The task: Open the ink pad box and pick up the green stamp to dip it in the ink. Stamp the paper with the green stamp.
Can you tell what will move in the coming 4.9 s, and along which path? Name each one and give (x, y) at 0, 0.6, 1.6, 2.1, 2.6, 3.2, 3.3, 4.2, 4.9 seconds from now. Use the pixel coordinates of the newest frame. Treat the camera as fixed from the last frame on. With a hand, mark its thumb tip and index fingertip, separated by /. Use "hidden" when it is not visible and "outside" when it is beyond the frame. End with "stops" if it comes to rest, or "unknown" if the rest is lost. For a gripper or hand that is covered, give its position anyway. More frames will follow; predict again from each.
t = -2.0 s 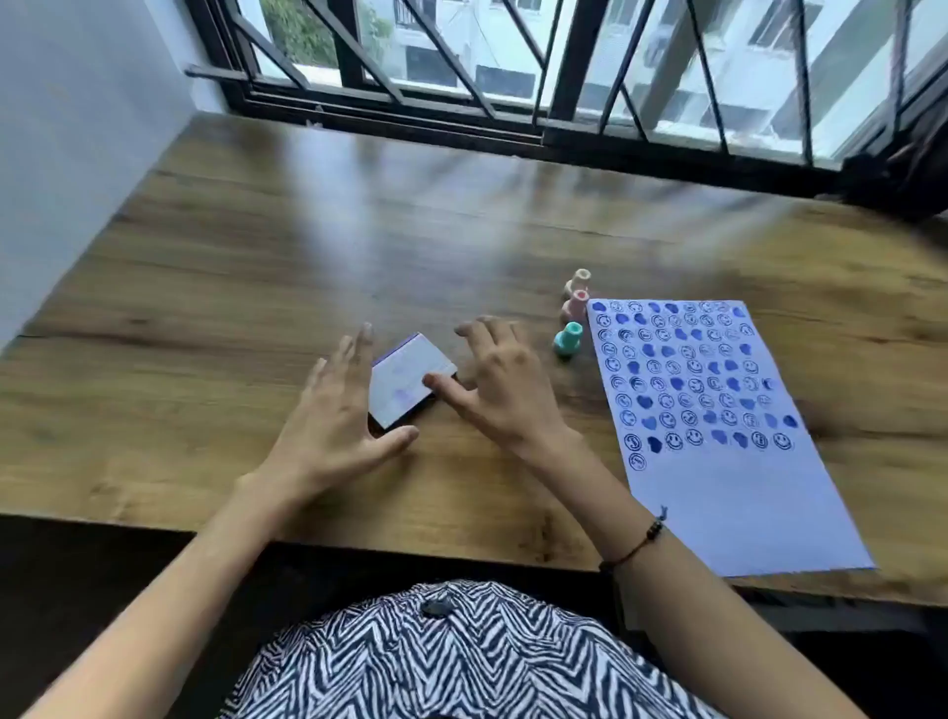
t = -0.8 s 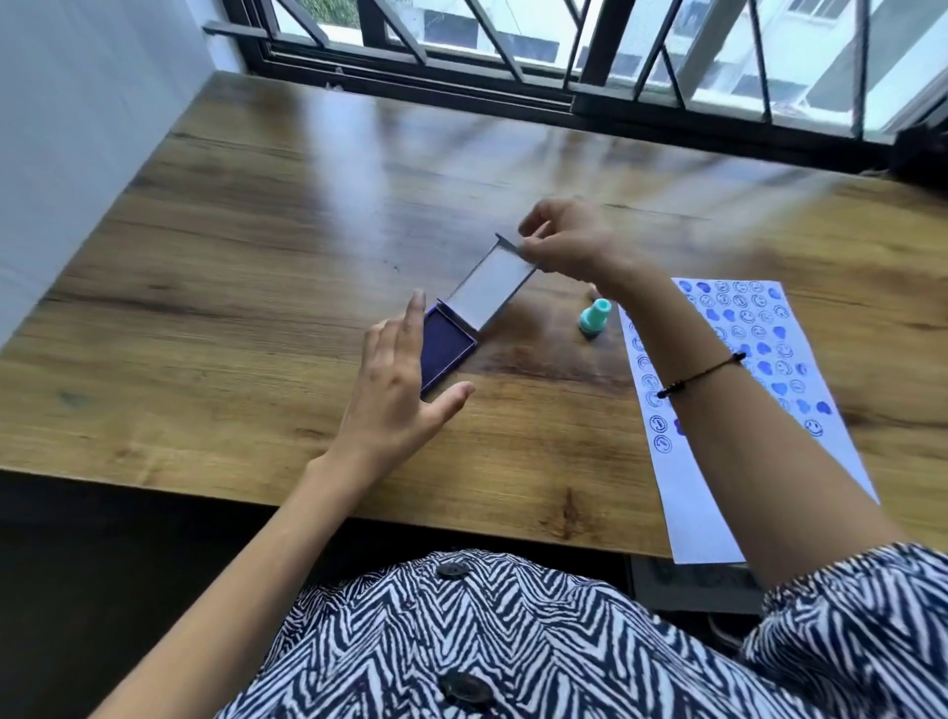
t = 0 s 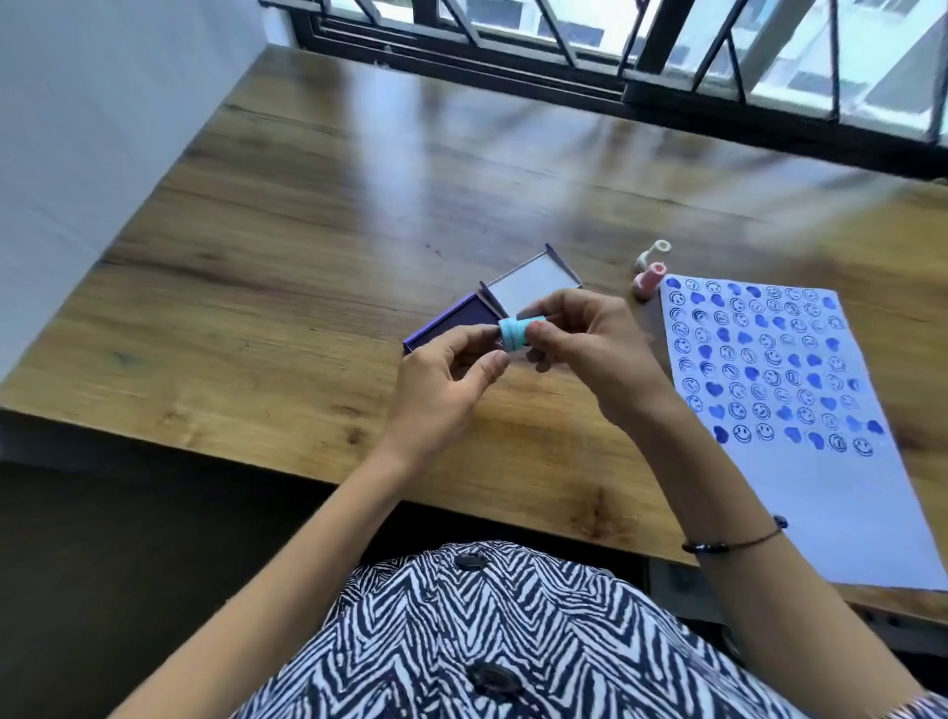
green stamp: (521, 331) (491, 306) (468, 320) (588, 301) (743, 447) (734, 466) (727, 465) (755, 448) (700, 411)
green stamp cap: (504, 335) (431, 364) (442, 343) (541, 362) (690, 447) (688, 450) (688, 450) (693, 424) (680, 405)
left hand: (504, 353)/(505, 325) (430, 360)/(436, 355) (449, 346)/(449, 336) (550, 370)/(550, 347) (687, 456)/(683, 433) (689, 452)/(683, 431) (691, 452)/(685, 431) (693, 434)/(702, 410) (680, 415)/(686, 404)
right hand: (526, 330)/(520, 324) (506, 310)/(491, 297) (483, 307)/(467, 298) (580, 307)/(579, 291) (743, 453)/(740, 437) (740, 469)/(740, 452) (741, 472)/(741, 451) (742, 446)/(761, 438) (689, 410)/(706, 402)

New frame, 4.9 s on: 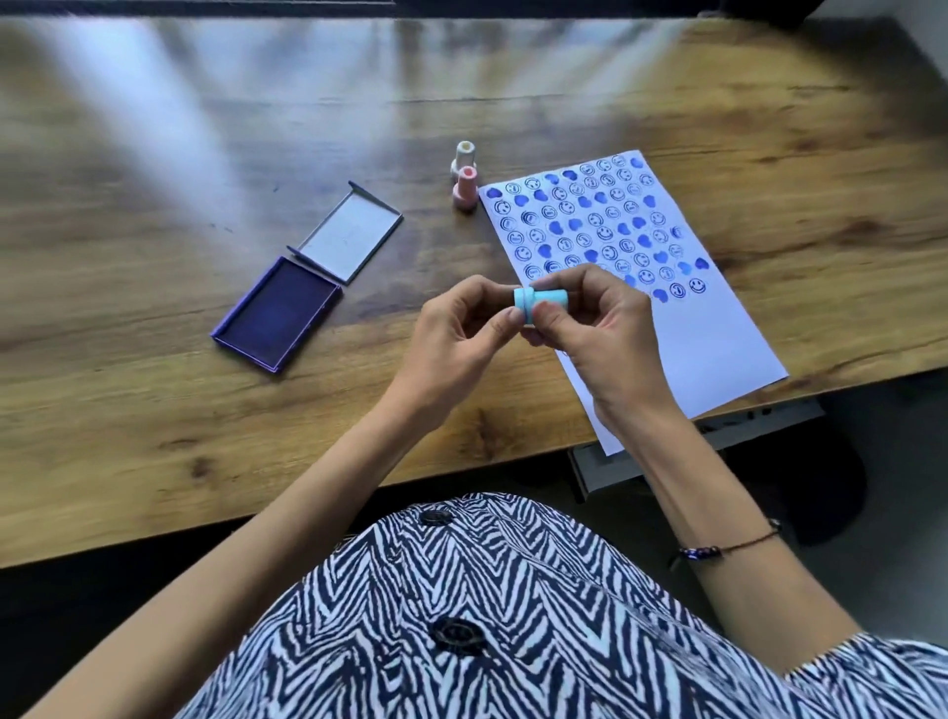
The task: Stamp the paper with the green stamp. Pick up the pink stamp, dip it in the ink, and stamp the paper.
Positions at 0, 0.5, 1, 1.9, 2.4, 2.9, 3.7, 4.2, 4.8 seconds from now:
green stamp: (544, 302) (483, 286) stops
pink stamp: (465, 187) (465, 187) (438, 218) (384, 247) (268, 285) (270, 286) (297, 271) (334, 251) (634, 313)
pink stamp cap: hidden hidden hidden (342, 294) (201, 352) (209, 343) (223, 348) (247, 350) (587, 362)
left hand: (523, 314)/(525, 301) (416, 270)/(409, 250) (401, 272)/(393, 249) (343, 286)/(355, 293) (222, 340)/(217, 336) (232, 339)/(226, 331) (245, 347)/(244, 343) (265, 346)/(253, 332) (599, 377)/(591, 347)
right hand: (529, 306)/(536, 293) (451, 253)/(467, 199) (435, 220)/(435, 213) (375, 238)/(369, 240) (269, 267)/(265, 272) (280, 267)/(266, 278) (307, 266)/(286, 276) (326, 251)/(310, 250) (629, 310)/(645, 302)

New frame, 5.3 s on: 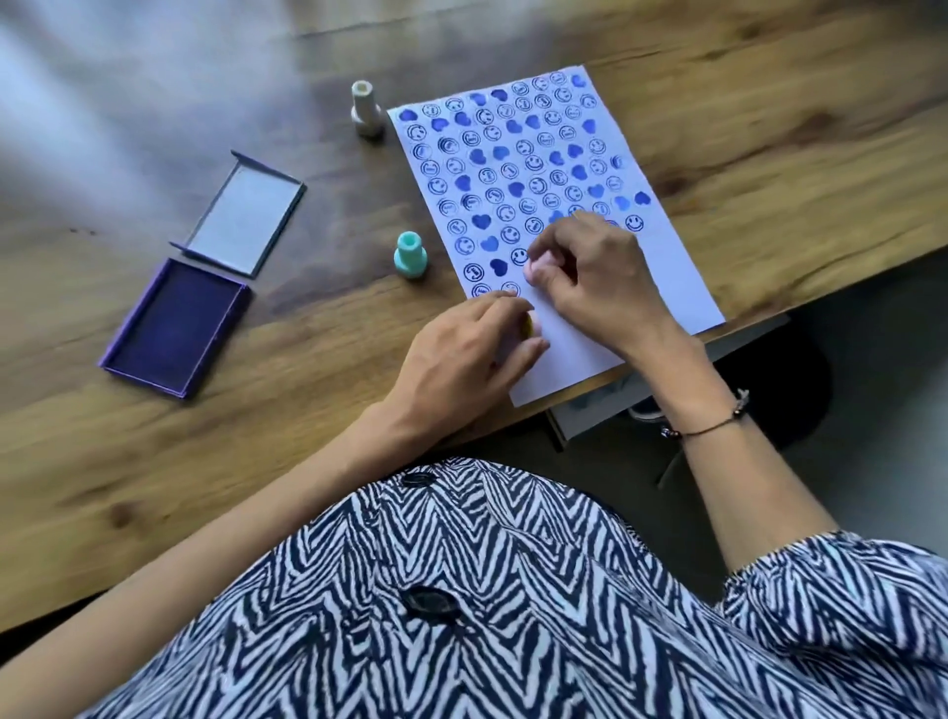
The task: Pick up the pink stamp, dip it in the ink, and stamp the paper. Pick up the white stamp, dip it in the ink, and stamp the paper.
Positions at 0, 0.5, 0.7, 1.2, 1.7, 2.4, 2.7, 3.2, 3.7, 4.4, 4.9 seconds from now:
pink stamp: (539, 268) (535, 273) (532, 276) (617, 246) (513, 293) (431, 305) stops
pink stamp cap: (530, 323) (526, 328) (526, 326) (524, 318) (480, 299) (409, 309) hidden hidden hidden hidden hidden
white stamp: (366, 108) (366, 108) (366, 108) (366, 108) (366, 108) (366, 108) (366, 108) (366, 108) (367, 163) (335, 200) (195, 241)
white stamp cap: hidden hidden hidden hidden hidden hidden hidden hidden (348, 174) (317, 229) (207, 307)
left hand: (539, 332)/(523, 313) (537, 332)/(518, 316) (539, 332)/(518, 318) (536, 329)/(521, 307) (490, 311)/(491, 279) (408, 303)/(400, 290) (359, 262)/(363, 254) (355, 154)/(367, 179) (357, 184)/(340, 161) (318, 232)/(331, 231) (89, 359)/(104, 358)
right hand: (539, 263)/(535, 258) (532, 263)/(527, 256) (536, 266)/(527, 262) (604, 241)/(614, 237) (490, 289)/(499, 282) (419, 300)/(422, 288) (422, 260)/(454, 217) (339, 93)/(365, 40) (360, 134)/(367, 144) (326, 189)/(329, 190) (173, 234)/(145, 248)

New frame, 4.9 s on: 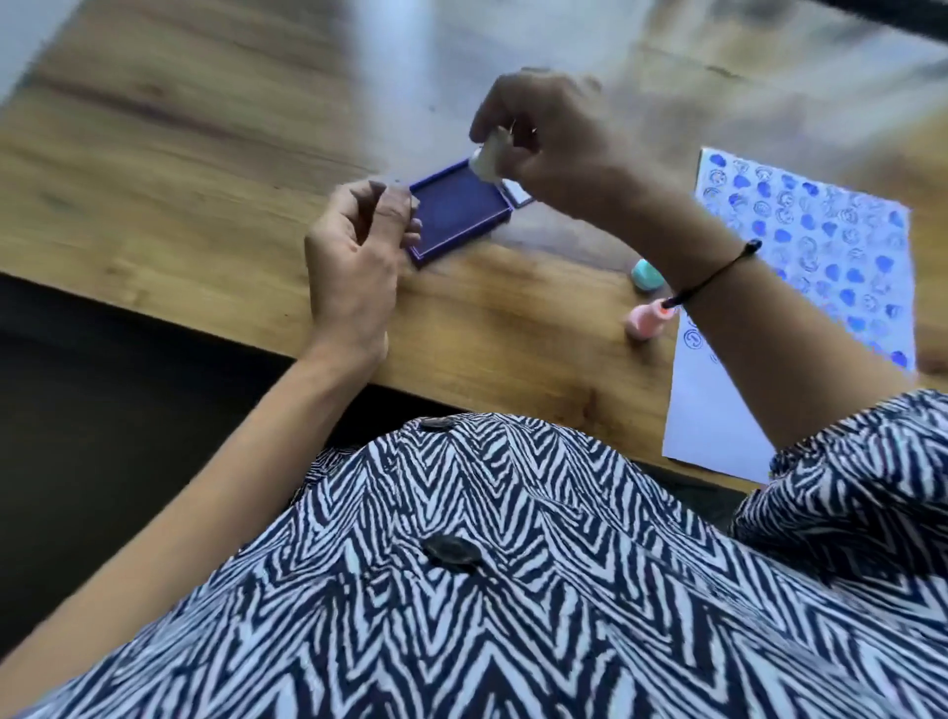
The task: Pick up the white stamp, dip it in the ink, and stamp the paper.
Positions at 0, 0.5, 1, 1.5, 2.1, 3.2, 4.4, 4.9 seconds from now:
white stamp: (493, 156) (452, 196) (412, 227) (405, 204) (568, 159) (780, 355) (782, 356) (810, 368)
white stamp cap: (495, 204) (376, 211) (369, 212) (364, 209) (426, 215) (770, 435) (754, 441) (763, 351)
left hand: (397, 188)/(405, 194) (378, 202)/(383, 207) (373, 206)/(379, 213) (369, 203)/(376, 210) (425, 215)/(430, 205) (772, 435)/(747, 401) (770, 440)/(733, 421) (771, 359)/(768, 348)
right hand: (510, 137)/(479, 136) (463, 179)/(453, 175) (405, 221)/(409, 218) (404, 187)/(394, 189) (562, 163)/(557, 148) (808, 347)/(796, 337) (821, 355)/(801, 339) (810, 356)/(822, 355)

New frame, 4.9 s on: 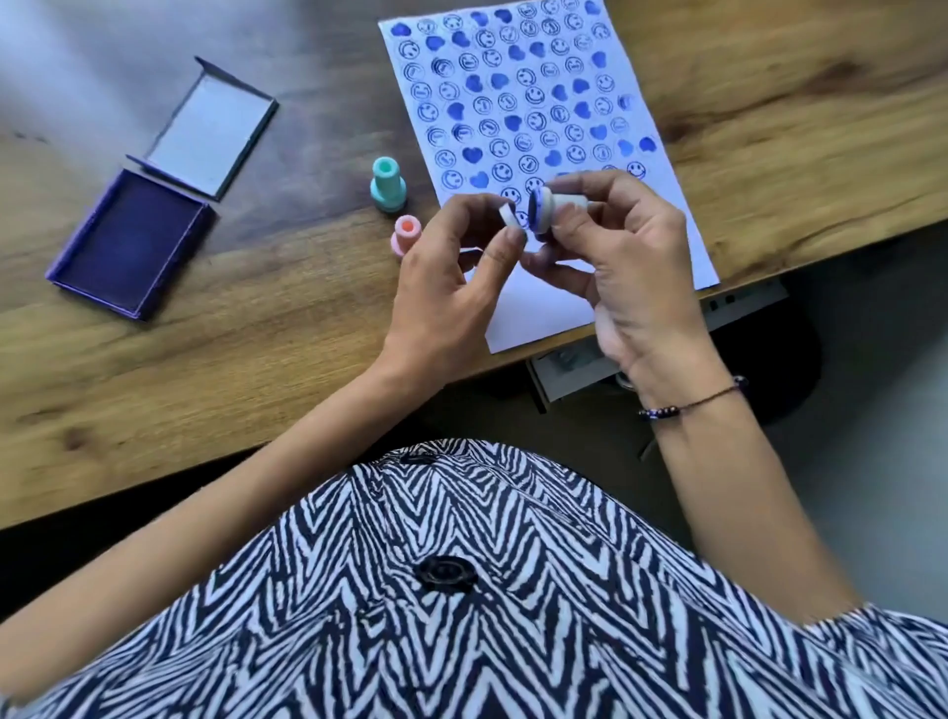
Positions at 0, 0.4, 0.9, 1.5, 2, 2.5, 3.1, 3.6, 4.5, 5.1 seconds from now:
white stamp: (557, 209) (517, 195) (503, 232) (530, 301) (539, 295) (579, 239) (568, 173) (370, 130) (100, 136) (587, 182)
white stamp cap: (510, 218) (487, 199) (474, 235) (506, 301) (514, 295) (503, 263) (534, 248) (370, 244) (212, 288) (564, 256)
left hand: (517, 223)/(514, 212) (492, 206)/(493, 185) (473, 232)/(481, 231) (502, 297)/(515, 298) (517, 288)/(525, 289) (505, 259)/(516, 259) (544, 244)/(540, 238) (374, 249)/(383, 230) (218, 282)/(223, 275) (565, 260)/(556, 245)
right hand: (544, 202)/(551, 196) (504, 188)/(507, 180) (488, 225)/(489, 223) (520, 298)/(521, 293) (532, 288)/(531, 283) (572, 237)/(576, 225) (567, 177)/(559, 169) (367, 140)/(356, 126) (87, 109)/(91, 107) (586, 185)/(586, 172)

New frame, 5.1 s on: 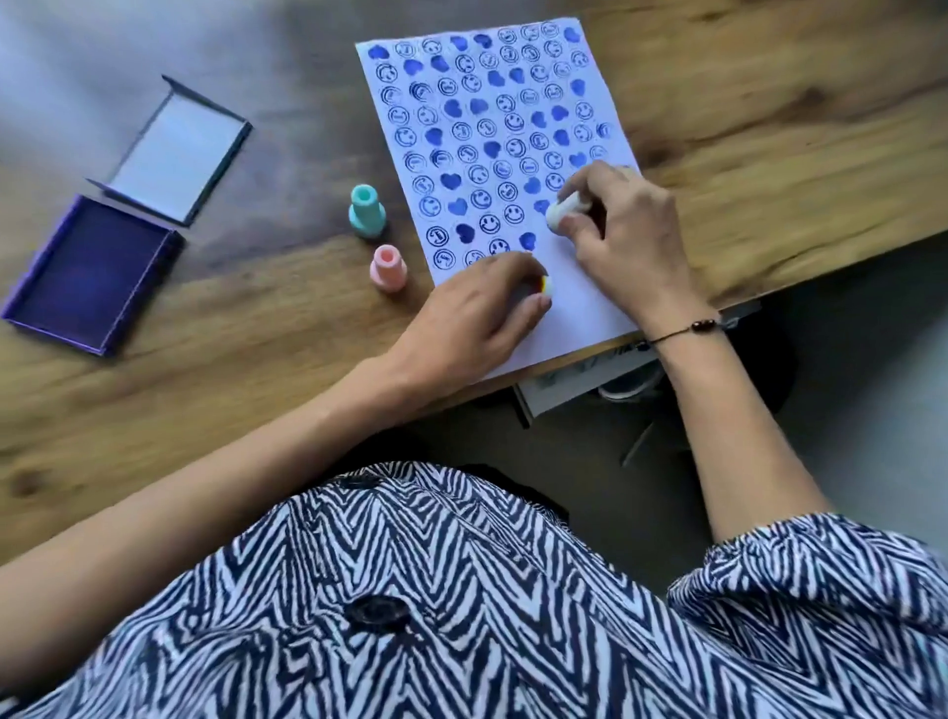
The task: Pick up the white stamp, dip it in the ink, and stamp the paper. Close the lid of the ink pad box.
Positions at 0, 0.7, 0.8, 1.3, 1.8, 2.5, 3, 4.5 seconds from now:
white ink pad lid: (175, 154) (175, 154) (175, 154) (175, 154) (175, 154) (175, 154) (205, 133) (131, 284)
white stamp: (567, 211) (557, 226) (554, 230) (635, 181) (563, 236) (347, 145) hidden (273, 167)
white stamp cap: (545, 286) (542, 291) (542, 294) (543, 294) (524, 243) (320, 158) hidden hidden
left hand: (546, 292)/(537, 273) (543, 295)/(535, 277) (544, 298)/(533, 278) (545, 300)/(538, 274) (524, 248)/(533, 233) (308, 170)/(299, 137) (203, 173)/(128, 121) outside
right hand: (567, 214)/(566, 200) (561, 225)/(556, 214) (557, 224)/(552, 216) (621, 174)/(630, 173) (547, 226)/(556, 227) (324, 144)/(340, 142) (282, 144)/(281, 114) (112, 367)/(115, 278)

